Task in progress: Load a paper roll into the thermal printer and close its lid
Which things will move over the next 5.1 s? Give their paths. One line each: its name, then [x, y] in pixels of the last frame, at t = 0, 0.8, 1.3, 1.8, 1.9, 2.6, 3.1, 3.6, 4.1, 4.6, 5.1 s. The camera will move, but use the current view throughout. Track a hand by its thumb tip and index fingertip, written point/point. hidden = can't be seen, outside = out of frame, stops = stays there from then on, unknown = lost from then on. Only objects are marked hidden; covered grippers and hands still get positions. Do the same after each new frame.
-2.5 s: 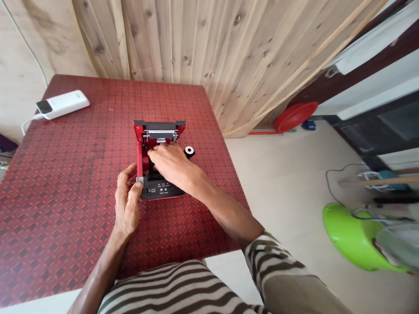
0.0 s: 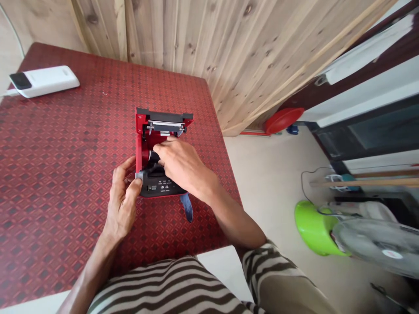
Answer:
red and black thermal printer with hinged lid: [162, 152] [162, 152] [161, 155] [162, 161] [162, 160] [164, 162] [165, 161] [159, 150] stops
black paper roll with white ends: [156, 157] [161, 158] [163, 159] hidden hidden hidden hidden [163, 157] [154, 153] [214, 138] [190, 145]
left hand: [138, 176]/[136, 160] [128, 157]/[124, 140] [150, 114]/[146, 110] [154, 160]/[144, 138] [156, 161]/[145, 138] [143, 175]/[138, 154] [142, 175]/[138, 156] [138, 176]/[134, 157] [139, 175]/[136, 158] [138, 175]/[135, 158] [136, 175]/[133, 157]
right hand: [164, 156]/[156, 159] [167, 177]/[157, 181] [174, 176]/[166, 182] [177, 178]/[168, 178] [177, 178]/[169, 178] [195, 176]/[191, 172] [194, 177]/[189, 172] [170, 157]/[162, 156] [157, 151]/[150, 153] [205, 142]/[212, 134] [190, 154]/[196, 142]

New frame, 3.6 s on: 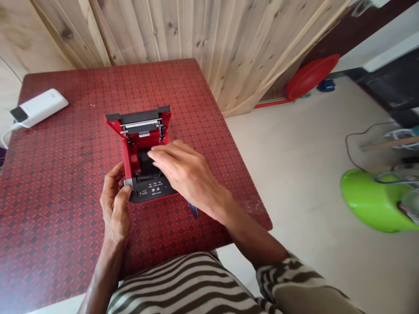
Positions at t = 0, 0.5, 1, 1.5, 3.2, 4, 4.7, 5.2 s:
red and black thermal printer with hinged lid: [145, 154] [146, 154] [147, 156] [144, 153] [148, 155] [149, 162] stops
black paper roll with white ends: hidden hidden [189, 177] [189, 177] [145, 163] [148, 166] stops
black paper roll with white ends: [147, 160] [142, 157] [199, 128] [178, 141] stops
left hand: [129, 184]/[124, 165] [128, 183]/[126, 166] [128, 183]/[126, 166] [127, 183]/[124, 165] [130, 185]/[127, 166] [119, 134]/[121, 131] [132, 163]/[129, 151] [130, 183]/[127, 165]
right hand: [153, 160]/[145, 160] [145, 155]/[139, 157] [192, 134]/[199, 124] [184, 149]/[189, 135] [150, 156]/[143, 159] [158, 184]/[156, 192] [159, 185]/[155, 186] [184, 186]/[177, 186]

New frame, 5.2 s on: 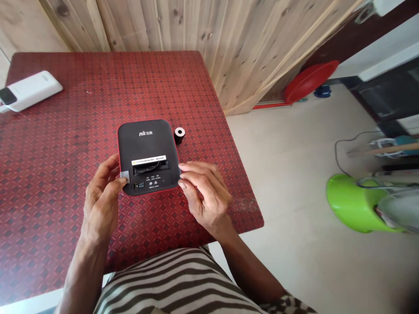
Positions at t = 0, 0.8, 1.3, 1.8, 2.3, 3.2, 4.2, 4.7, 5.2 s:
red and black thermal printer with hinged lid: [149, 157] [148, 151] [145, 146] stops
black paper roll with white ends: [148, 157] [148, 157] [143, 156] [140, 153] [192, 165] [184, 168] stops
black paper roll with white ends: [179, 134] [179, 134] [179, 134] [179, 134] [179, 134] [181, 132] [144, 152] [139, 154] [148, 151]
left hand: [127, 174]/[125, 155] [127, 175]/[125, 155] [125, 176]/[124, 158] [124, 175]/[124, 159] [123, 175]/[123, 159] [123, 176]/[124, 159] [125, 176]/[125, 160] [119, 174]/[122, 158] [108, 91]/[111, 95]
right hand: [184, 180]/[177, 179] [182, 173]/[176, 173] [141, 145]/[140, 151] [142, 153]/[137, 147] [190, 172]/[190, 161] [174, 139]/[176, 130] [151, 146]/[147, 152] [155, 163]/[131, 161] [158, 166]/[155, 175]

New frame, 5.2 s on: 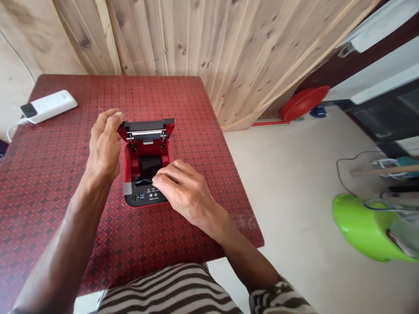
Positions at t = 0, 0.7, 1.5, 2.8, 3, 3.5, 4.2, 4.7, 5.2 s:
red and black thermal printer with hinged lid: [148, 160] [150, 168] [152, 169] [147, 157] stops
black paper roll with white ends: [183, 181] [183, 181] [183, 181] [183, 181] [183, 181] [183, 181] [182, 178] [146, 163] [148, 165]
black paper roll with white ends: [151, 165] hidden hidden [142, 164] [154, 164] [182, 147] stops
left hand: [120, 111]/[121, 114] [136, 168]/[133, 155] [132, 182]/[127, 164] [129, 185]/[127, 167] [129, 185]/[126, 167] [127, 184]/[125, 166] [129, 185]/[125, 166] stops
right hand: [159, 179]/[156, 187] [161, 185]/[156, 189] [183, 191]/[183, 174] [148, 162]/[143, 162] [153, 167]/[150, 158] [175, 150]/[180, 145] [182, 183]/[178, 175] [149, 161]/[144, 165] [150, 158]/[148, 163]

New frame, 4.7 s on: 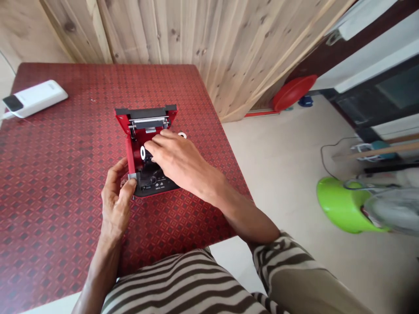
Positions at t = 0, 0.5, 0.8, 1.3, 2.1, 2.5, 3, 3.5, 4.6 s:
red and black thermal printer with hinged lid: [151, 149] [150, 149] [150, 149] [151, 148] [153, 157] [154, 158] [155, 159] [156, 159] [150, 149]
left hand: [134, 177]/[129, 159] [134, 177]/[129, 159] [128, 174]/[126, 158] [117, 97]/[114, 110] [139, 159]/[133, 143] [134, 162]/[130, 150] [134, 174]/[129, 158] [135, 174]/[131, 157] [129, 175]/[127, 158]
right hand: [151, 151]/[146, 156] [150, 149]/[148, 155] [153, 158]/[143, 162] [162, 174]/[159, 180] [164, 176]/[159, 183] [162, 179]/[162, 179] [179, 178]/[177, 174] [191, 172]/[186, 168] [142, 150]/[143, 157]

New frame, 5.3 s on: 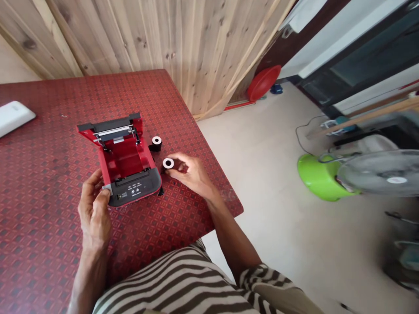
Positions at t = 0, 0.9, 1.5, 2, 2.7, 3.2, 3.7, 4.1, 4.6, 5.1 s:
black paper roll with white ends: [156, 143] [165, 141] [127, 164] [123, 168] hidden hidden hidden hidden hidden [128, 166]
right hand: [167, 170]/[165, 163] [157, 154]/[152, 140] [128, 156]/[125, 164] [133, 177]/[109, 176] [135, 185]/[131, 189] [133, 184]/[132, 187] [158, 188]/[156, 174] [158, 185]/[157, 170] [156, 182]/[155, 168] [160, 183]/[160, 170]

